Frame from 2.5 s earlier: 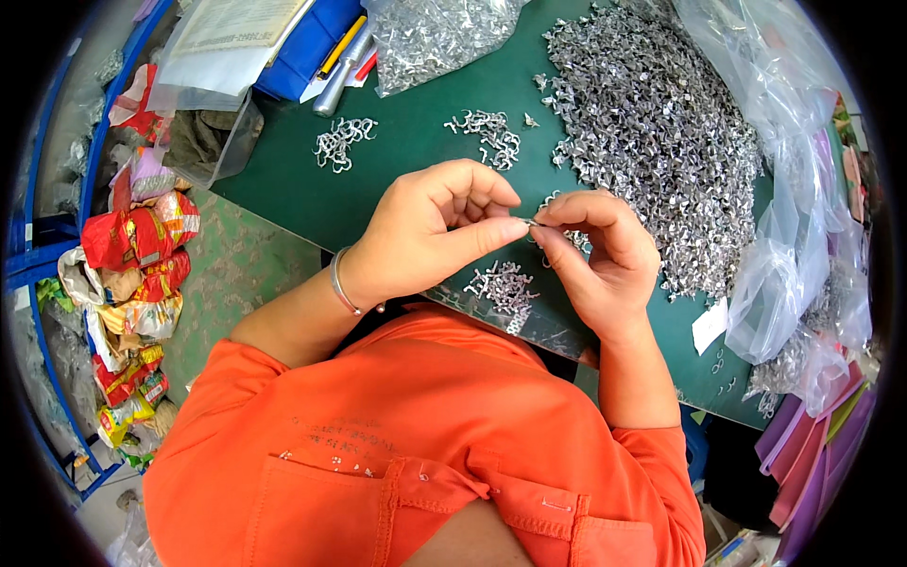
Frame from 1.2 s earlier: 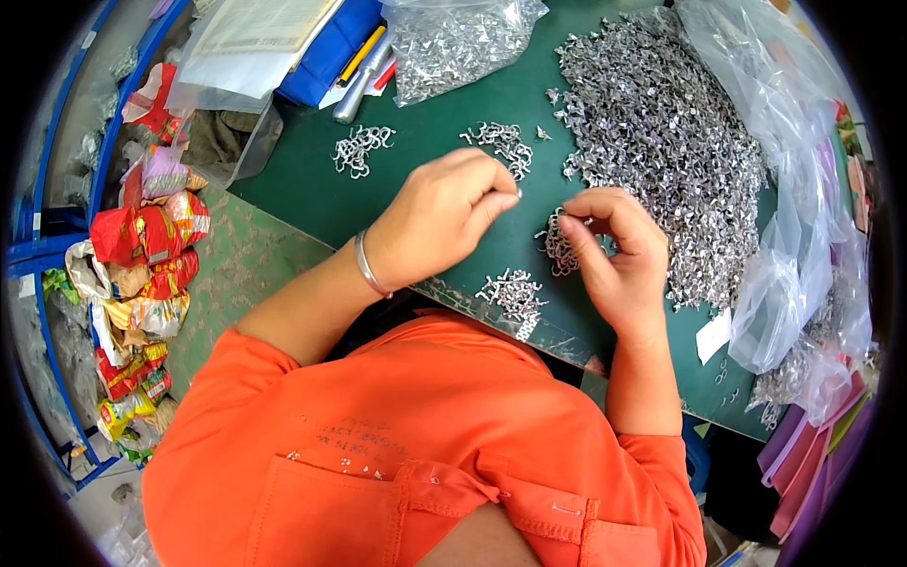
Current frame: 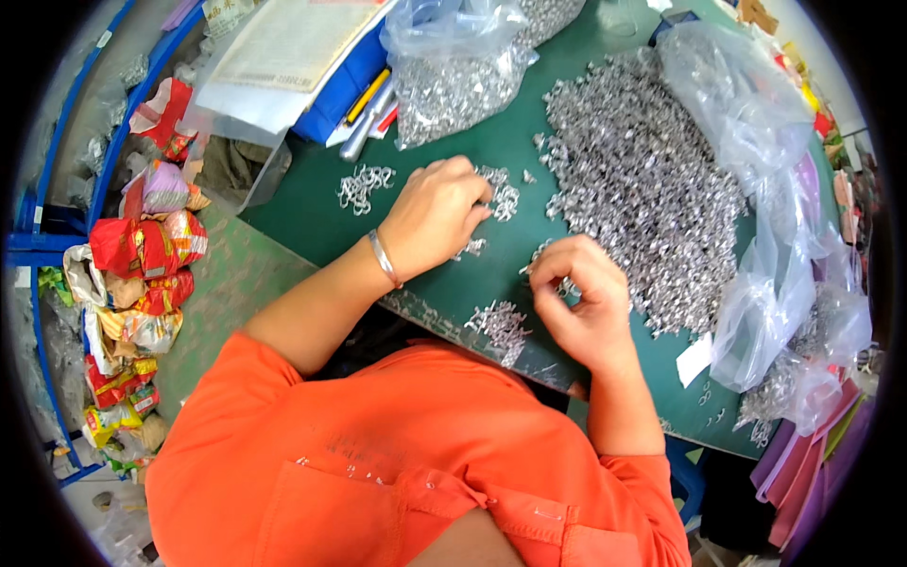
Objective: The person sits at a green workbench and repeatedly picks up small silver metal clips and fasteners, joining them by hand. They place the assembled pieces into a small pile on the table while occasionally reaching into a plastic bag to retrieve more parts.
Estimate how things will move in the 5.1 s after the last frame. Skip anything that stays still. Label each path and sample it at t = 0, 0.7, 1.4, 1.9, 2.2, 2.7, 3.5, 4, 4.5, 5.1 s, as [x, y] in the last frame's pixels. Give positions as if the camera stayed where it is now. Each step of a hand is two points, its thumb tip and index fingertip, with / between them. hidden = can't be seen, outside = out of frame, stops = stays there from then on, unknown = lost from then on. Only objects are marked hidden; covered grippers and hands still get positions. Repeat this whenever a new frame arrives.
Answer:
small silver metal hook: hidden [529, 269] [519, 302] hidden hidden hidden hidden hidden hidden hidden
small silver metal hook: hidden hidden hidden hidden hidden [501, 262] [519, 273] [562, 248] [522, 268] [522, 268]
small silver metal hook: hidden hidden hidden hidden hidden [478, 245] [510, 270] [503, 261] [516, 271] [512, 266]
left hand: [480, 207]/[480, 198] [515, 267]/[515, 262] [503, 301]/[504, 282] [479, 296]/[481, 291] [463, 251]/[464, 231] [469, 263]/[471, 248] [495, 276]/[500, 264] [486, 269]/[491, 256] [503, 265]/[508, 257] [499, 275]/[501, 257]
right hand: [542, 280]/[542, 277] [541, 272]/[543, 266] [533, 313]/[556, 295] [539, 324]/[539, 319] [506, 259]/[499, 246] [516, 268]/[517, 234] [513, 282]/[541, 242] [565, 256]/[566, 247] [523, 279]/[537, 255] [526, 277]/[541, 257]

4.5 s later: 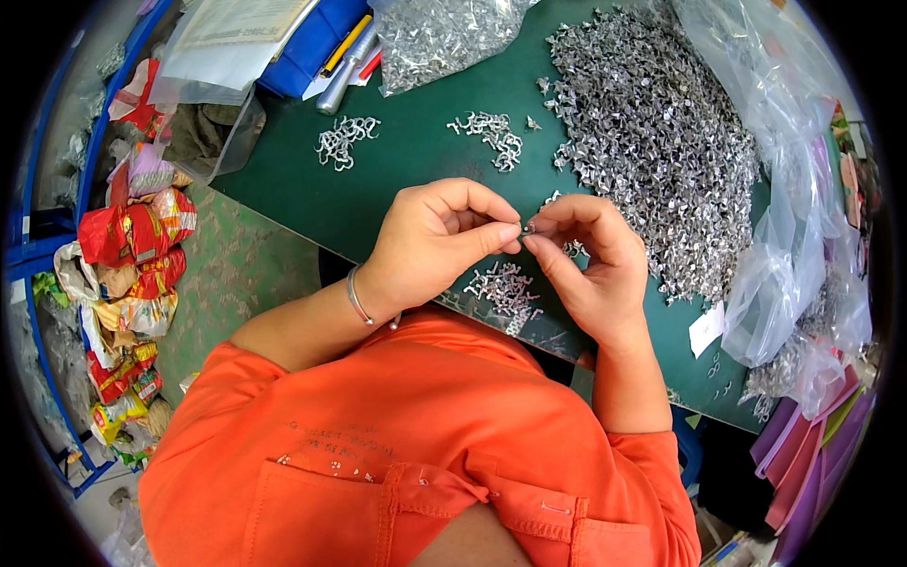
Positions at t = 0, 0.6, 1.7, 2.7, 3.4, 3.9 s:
small silver metal hook: [529, 228] [530, 228] [561, 203] [535, 225] [522, 235] [523, 238]
left hand: [507, 224]/[512, 216] [503, 236]/[504, 216] [357, 127]/[360, 114] [485, 217]/[488, 206] [506, 234]/[518, 219] [479, 198]/[484, 181]
right hand: [530, 240]/[546, 214] [534, 239]/[552, 216] [570, 216]/[575, 214] [549, 224]/[549, 220] [524, 242]/[532, 234] [529, 248]/[552, 226]

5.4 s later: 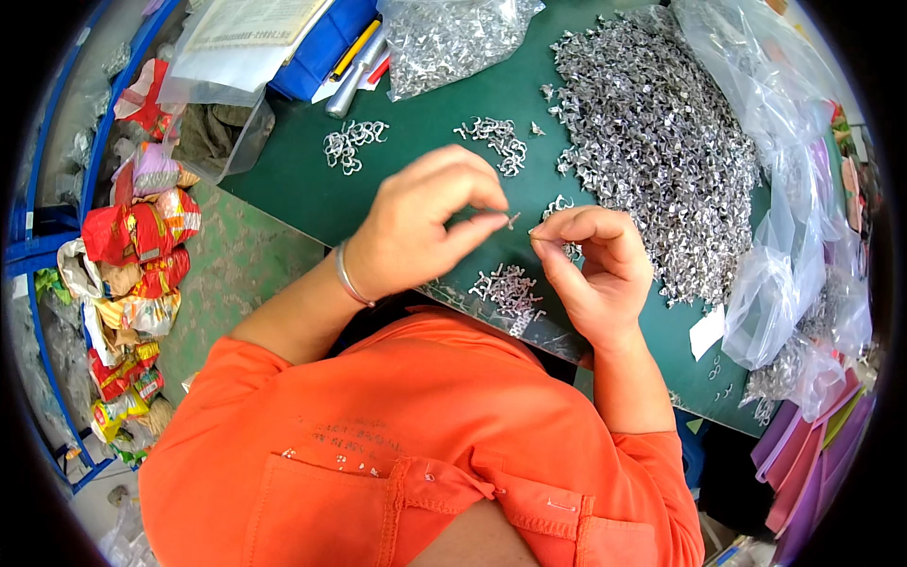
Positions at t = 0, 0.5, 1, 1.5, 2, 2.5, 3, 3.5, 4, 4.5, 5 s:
small silver metal hook: hidden [471, 191] [489, 207] [509, 236] [509, 237] hidden hidden hidden hidden hidden hidden
small silver metal hook: hidden hidden hidden hidden hidden hidden [521, 166] [512, 189] [537, 225] [540, 227] [595, 220]
left hand: [498, 219]/[493, 209] [461, 194]/[461, 181] [475, 211]/[473, 205] [496, 242]/[497, 231] [500, 240]/[502, 222] [485, 270]/[494, 266] [465, 152]/[472, 141] [497, 209]/[500, 187] [512, 227]/[516, 216] [515, 238]/[520, 230] [477, 171]/[480, 162]
right hand: [538, 240]/[556, 233] [512, 258]/[508, 253] [510, 252]/[511, 244] [514, 241]/[528, 232] [523, 240]/[539, 225] [528, 172]/[528, 158] [531, 178]/[525, 164] [514, 197]/[516, 183] [534, 241]/[542, 220] [543, 236]/[544, 219] [602, 225]/[598, 215]

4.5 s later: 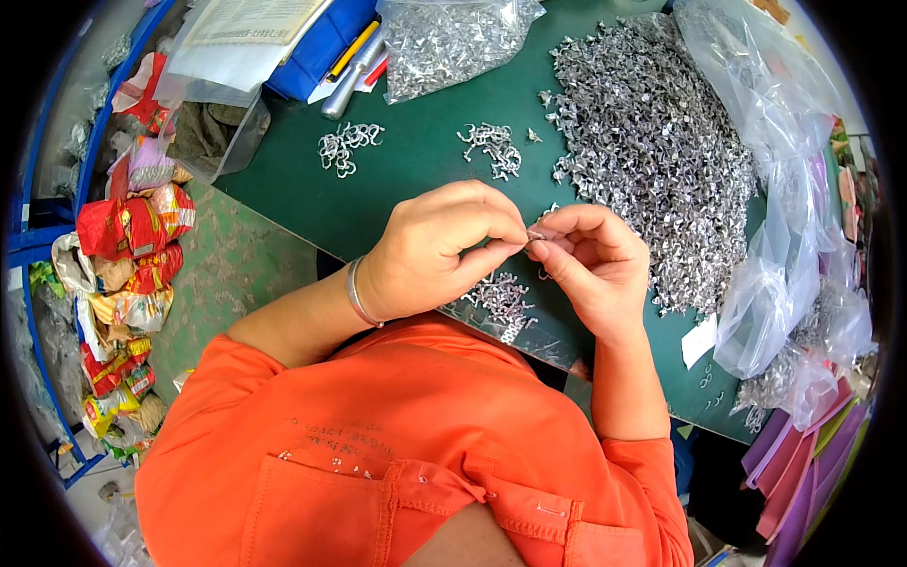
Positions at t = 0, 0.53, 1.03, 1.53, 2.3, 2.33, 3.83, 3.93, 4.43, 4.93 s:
small silver metal hook: [534, 235] [590, 229] hidden hidden hidden hidden hidden hidden hidden hidden
small bunch of silver hooks: [493, 147] [493, 147] [508, 165] [465, 183] stops
small silver metal hook: hidden hidden hidden hidden [470, 142] [473, 141] [519, 247] [522, 247] [542, 230] [547, 220]
left hand: [510, 246]/[514, 238] [473, 177]/[477, 168] [498, 174]/[507, 158] [456, 177]/[463, 169] [446, 179]/[454, 153] [449, 179]/[456, 151] [508, 255]/[496, 246] [509, 258]/[500, 252] [413, 157]/[410, 157] [393, 143]/[391, 134]
right hand: [537, 244]/[539, 227] [596, 235]/[594, 224] [576, 232]/[575, 220] [561, 209]/[557, 199] [492, 143]/[481, 137] [493, 145]/[485, 140] [526, 251]/[544, 224] [525, 251]/[542, 231] [552, 241]/[558, 235] [556, 234]/[558, 232]

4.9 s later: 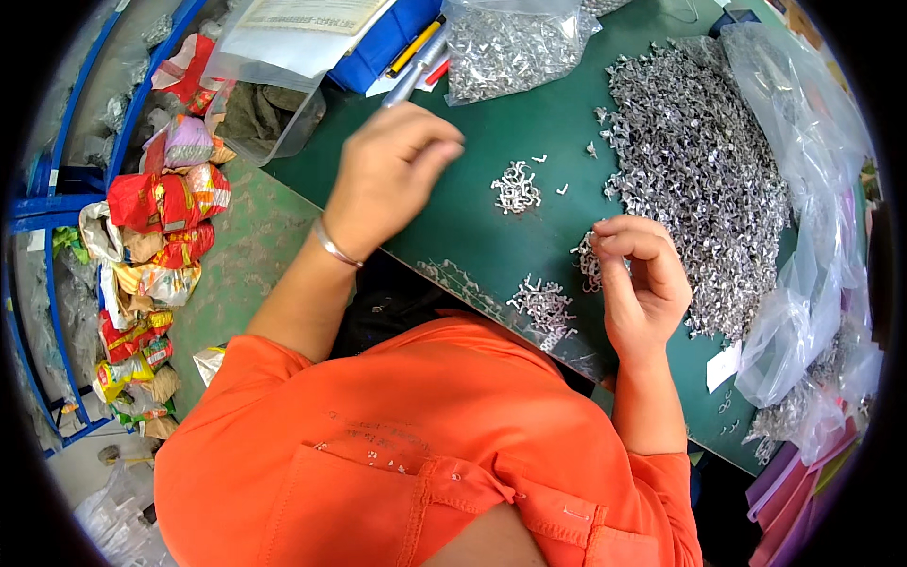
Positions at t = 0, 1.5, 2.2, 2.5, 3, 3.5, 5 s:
small silver metal hook: [597, 235] [580, 240] [580, 252] [584, 251] hidden hidden hidden
left hand: [452, 144]/[451, 136] [550, 237]/[561, 225] [561, 251]/[563, 232] [562, 249]/[568, 241] [490, 147]/[490, 136] [523, 162]/[524, 146] [568, 238]/[574, 223]
right hand: [604, 250]/[606, 248] [584, 246]/[592, 231] [591, 256]/[609, 241] [590, 257]/[603, 248] [621, 265]/[622, 257] [618, 241]/[621, 234] [585, 247]/[607, 233]

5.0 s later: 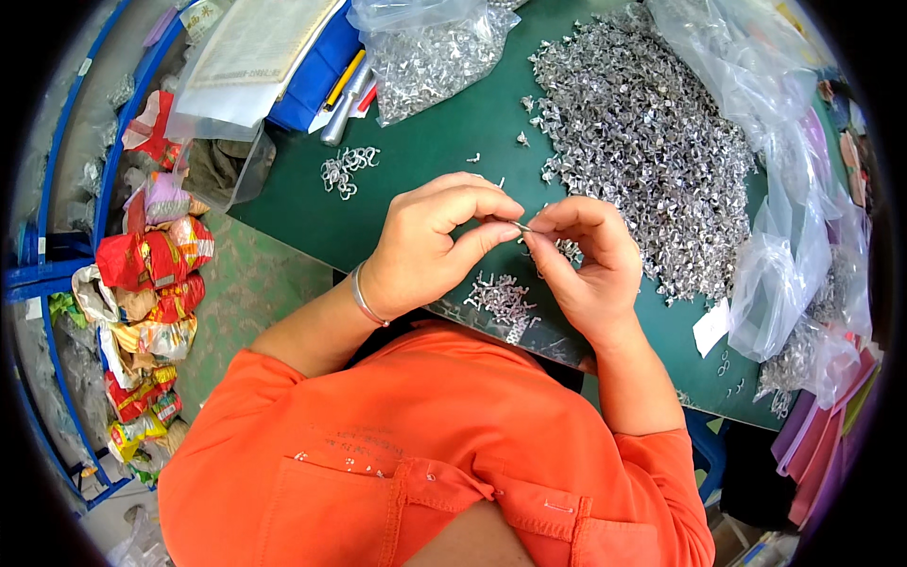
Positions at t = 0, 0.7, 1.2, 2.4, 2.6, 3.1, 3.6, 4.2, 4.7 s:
silver ring-shaped metal clip: [522, 227] [527, 224] [524, 225] [632, 197] [835, 157] hidden hidden hidden hidden
left hand: [507, 229]/[510, 213] [501, 232]/[508, 219] [501, 235]/[505, 218] [491, 193]/[498, 188] [473, 186]/[478, 182] [439, 189]/[446, 181] [447, 219]/[442, 199] [446, 209]/[450, 185] [477, 196]/[472, 177]
right hand: [527, 234]/[544, 216] [528, 236]/[549, 213] [527, 239]/[549, 208] [632, 210]/[637, 187] [839, 173]/[841, 147] unknown

